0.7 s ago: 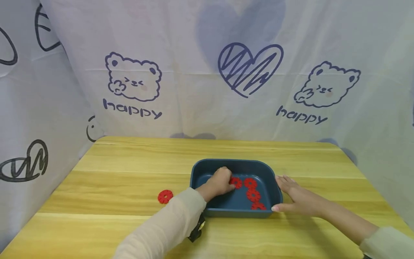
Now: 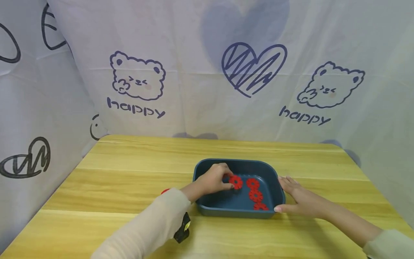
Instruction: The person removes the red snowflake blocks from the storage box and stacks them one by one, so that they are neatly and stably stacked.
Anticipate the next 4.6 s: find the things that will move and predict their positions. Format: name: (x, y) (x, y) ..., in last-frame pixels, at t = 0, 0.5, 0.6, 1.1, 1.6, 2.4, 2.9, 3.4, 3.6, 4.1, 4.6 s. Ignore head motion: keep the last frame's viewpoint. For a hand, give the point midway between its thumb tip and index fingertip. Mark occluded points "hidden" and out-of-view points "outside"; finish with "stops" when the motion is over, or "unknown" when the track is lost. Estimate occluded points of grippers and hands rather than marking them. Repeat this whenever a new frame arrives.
red snowflake block: (235, 182) (229, 179) (228, 179) (219, 179) (207, 177) (187, 178) (175, 187) (169, 194) stops
left hand: (231, 179) (225, 177) (223, 177) (215, 178) (203, 176) (184, 179) (173, 186) (167, 192) stops

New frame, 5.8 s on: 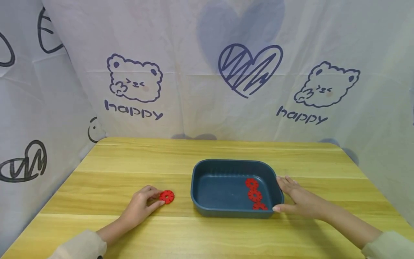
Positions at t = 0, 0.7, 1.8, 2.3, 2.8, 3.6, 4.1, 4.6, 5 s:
left hand: (165, 195) (164, 194) (186, 168) (203, 168) (223, 171) (250, 181) (248, 191) stops

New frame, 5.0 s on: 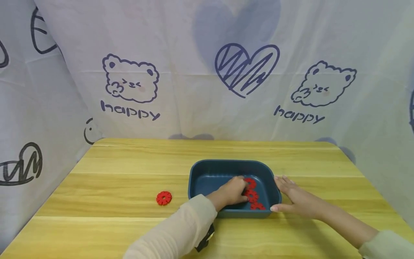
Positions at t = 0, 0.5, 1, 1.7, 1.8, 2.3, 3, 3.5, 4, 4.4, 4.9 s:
red snowflake block: (252, 196) (244, 192) (240, 188) (227, 187) (225, 187) (214, 184) (193, 183) (177, 183) (167, 191) (164, 196) (163, 197)
left hand: (244, 193) (238, 189) (235, 184) (222, 183) (221, 183) (210, 182) (190, 181) (175, 181) (166, 189) (163, 194) (162, 194)

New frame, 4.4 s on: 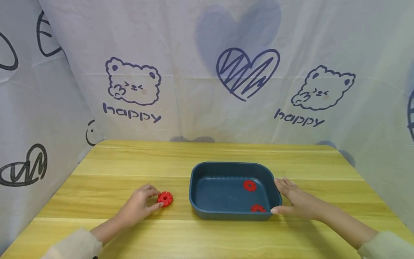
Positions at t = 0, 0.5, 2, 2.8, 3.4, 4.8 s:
left hand: (163, 196) (163, 196) (165, 186) (191, 170) (215, 176) (253, 203)

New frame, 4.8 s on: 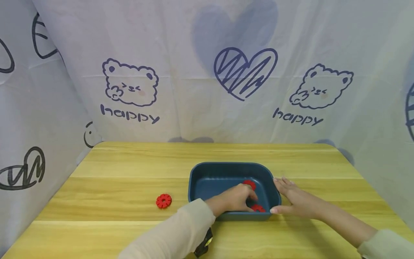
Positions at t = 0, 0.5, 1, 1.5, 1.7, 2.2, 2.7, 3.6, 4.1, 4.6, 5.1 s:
red snowflake block: (257, 209) (257, 209) (256, 208) (254, 203) (253, 199) (247, 189) (237, 188) (216, 186) (199, 186) (184, 189) (169, 194)
left hand: (252, 203) (252, 204) (250, 204) (247, 197) (246, 195) (241, 186) (232, 185) (211, 184) (195, 184) (180, 187) (166, 193)

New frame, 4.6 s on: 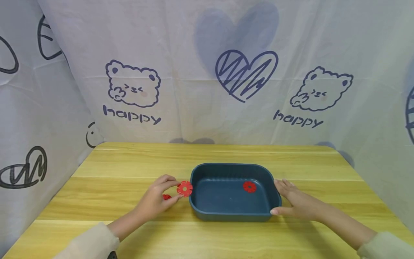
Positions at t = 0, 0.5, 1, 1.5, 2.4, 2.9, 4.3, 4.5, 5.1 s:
red snowflake block: (185, 189) (170, 193) (165, 199) stops
left hand: (181, 187) (167, 193) (163, 198) (163, 199) (163, 197) (167, 187) (222, 173) (231, 174) (245, 177)

